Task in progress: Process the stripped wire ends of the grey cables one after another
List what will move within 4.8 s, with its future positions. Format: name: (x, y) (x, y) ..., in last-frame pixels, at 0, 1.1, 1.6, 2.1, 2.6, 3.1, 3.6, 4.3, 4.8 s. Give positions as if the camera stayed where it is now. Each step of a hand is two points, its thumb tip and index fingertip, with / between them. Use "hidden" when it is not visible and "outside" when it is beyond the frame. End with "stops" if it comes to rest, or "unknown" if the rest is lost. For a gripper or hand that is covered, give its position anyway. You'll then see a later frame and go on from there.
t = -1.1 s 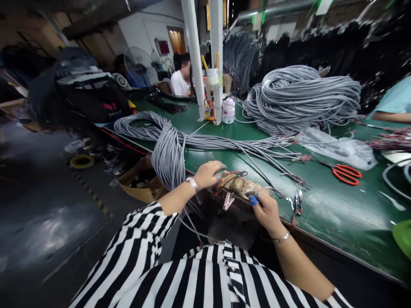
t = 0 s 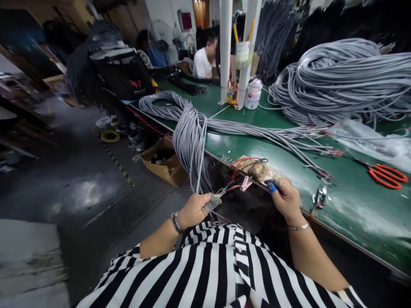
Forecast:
grey cable: (198, 175) (203, 159) (205, 159) (204, 156) (207, 155) (210, 157) (209, 158) (212, 154) (212, 154)
left hand: (217, 200)/(220, 202) (221, 203)/(223, 201) (229, 204)/(230, 202) (224, 201)/(223, 201) (229, 198)/(232, 194) (218, 207)/(218, 210) (214, 210)/(217, 214) (223, 211)/(224, 215) (220, 209)/(218, 214)
right hand: (270, 184)/(267, 185) (248, 209)/(252, 214) (247, 204)/(247, 212) (242, 202)/(243, 214) (234, 205)/(237, 221) (233, 210)/(226, 197) (261, 200)/(256, 199) (249, 194)/(254, 209) (232, 211)/(232, 216)

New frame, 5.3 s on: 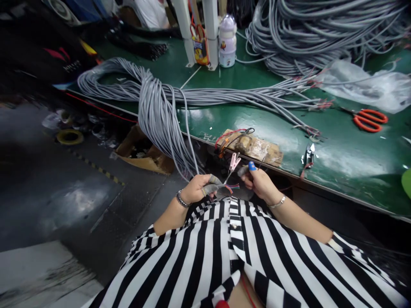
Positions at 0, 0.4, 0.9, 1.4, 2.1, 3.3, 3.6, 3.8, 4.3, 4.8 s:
left hand: (218, 187)/(220, 188) (223, 176)/(225, 175) (225, 178)/(227, 174) (226, 177)/(228, 176) (216, 189)/(220, 187) (226, 175)/(227, 174) (218, 186)/(221, 185) (210, 193)/(213, 192) (213, 148)/(215, 142) (226, 106)/(226, 93)
right hand: (249, 161)/(243, 176) (241, 155)/(237, 168) (241, 152)/(233, 166) (243, 152)/(235, 165) (247, 157)/(236, 168) (242, 151)/(235, 165) (247, 155)/(239, 167) (249, 158)/(238, 169) (272, 148)/(264, 150) (272, 150)/(265, 149)

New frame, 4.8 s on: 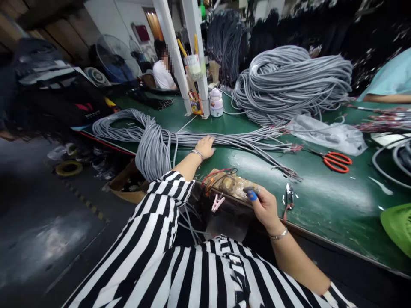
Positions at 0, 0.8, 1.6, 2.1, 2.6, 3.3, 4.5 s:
grey cable: hidden (213, 151) (219, 154) (231, 163) (168, 200) (173, 199) (175, 202)
left hand: (214, 149)/(213, 139) (217, 154)/(211, 155) (221, 155)/(217, 157) (232, 154)/(230, 150) (190, 240)/(189, 246) (192, 233)/(193, 239) (201, 231)/(203, 230)
right hand: (249, 194)/(244, 192) (248, 195)/(242, 193) (248, 196)/(242, 195) (248, 196)/(242, 194) (246, 196)/(241, 194) (224, 197)/(218, 203) (229, 205)/(217, 219)

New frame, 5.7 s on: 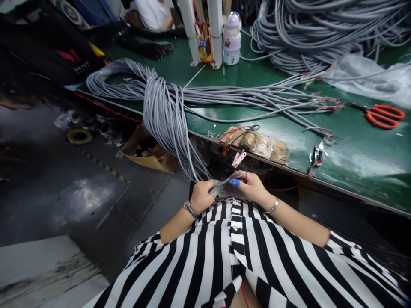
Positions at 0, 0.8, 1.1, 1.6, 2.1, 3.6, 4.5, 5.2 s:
grey cable: (190, 158) (189, 152) (189, 157) (189, 158) (189, 148) (190, 154) hidden hidden
grey cable: (225, 121) (225, 121) (225, 121) (225, 121) (225, 121) (225, 121) (244, 119) (236, 130)
left hand: (220, 186)/(220, 187) (201, 174)/(207, 176) (210, 185)/(216, 187) (223, 202)/(222, 208) (221, 174)/(224, 172) (226, 184)/(228, 182) (258, 122)/(258, 121) (306, 151)/(303, 146)
right hand: (230, 182)/(230, 182) (229, 198)/(234, 201) (221, 188)/(221, 174) (233, 192)/(236, 195) (250, 154)/(241, 168) (250, 154)/(241, 165) (286, 150)/(278, 156) (283, 153)/(278, 150)

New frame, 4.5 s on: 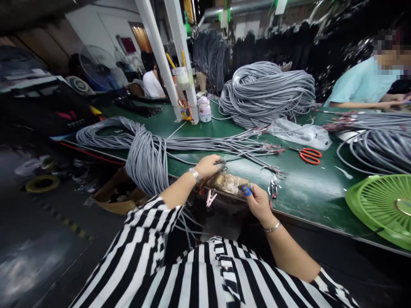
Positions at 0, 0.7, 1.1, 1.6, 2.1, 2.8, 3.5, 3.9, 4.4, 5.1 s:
grey cable: (215, 163) (200, 177) (167, 194) (164, 200) (163, 203) (163, 200) (162, 202) stops
left hand: (224, 166)/(225, 164) (244, 191)/(246, 187) (183, 219)/(190, 223) (198, 226)/(200, 225) (191, 228)/(195, 225) (200, 231)/(200, 234) (195, 219)/(195, 219) (196, 225)/(197, 226) (193, 227)/(195, 226) (188, 231)/(191, 231)
right hand: (244, 188)/(241, 193) (244, 190)/(241, 188) (240, 194)/(238, 191) (206, 217)/(206, 214) (208, 220)/(207, 219) (210, 224)/(209, 229) (209, 226)/(207, 220) (206, 221)/(200, 217) (218, 214)/(217, 213) (194, 231)/(198, 223)

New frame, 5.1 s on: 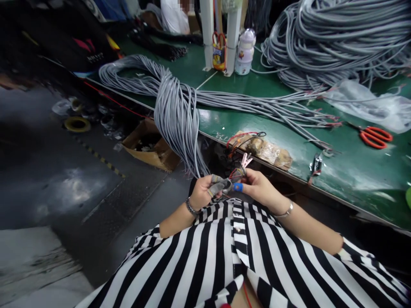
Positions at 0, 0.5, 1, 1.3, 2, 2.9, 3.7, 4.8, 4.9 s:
grey cable: (195, 157) (194, 155) (193, 155) (194, 155) (195, 156) (194, 148) (195, 145) (196, 149) (196, 148)
left hand: (223, 185)/(223, 186) (224, 182)/(220, 184) (220, 177)/(218, 181) (227, 184)/(223, 183) (226, 179)/(221, 180) (232, 176)/(233, 174) (239, 169)/(238, 169) (231, 183)/(232, 183) (231, 180)/(232, 179)
right hand: (233, 186)/(234, 181) (234, 176)/(233, 169) (248, 175)/(248, 182) (227, 178)/(228, 177) (235, 182)/(237, 169) (262, 167)/(254, 179) (253, 152)/(246, 165) (259, 157)/(246, 170) (258, 154)/(246, 168)

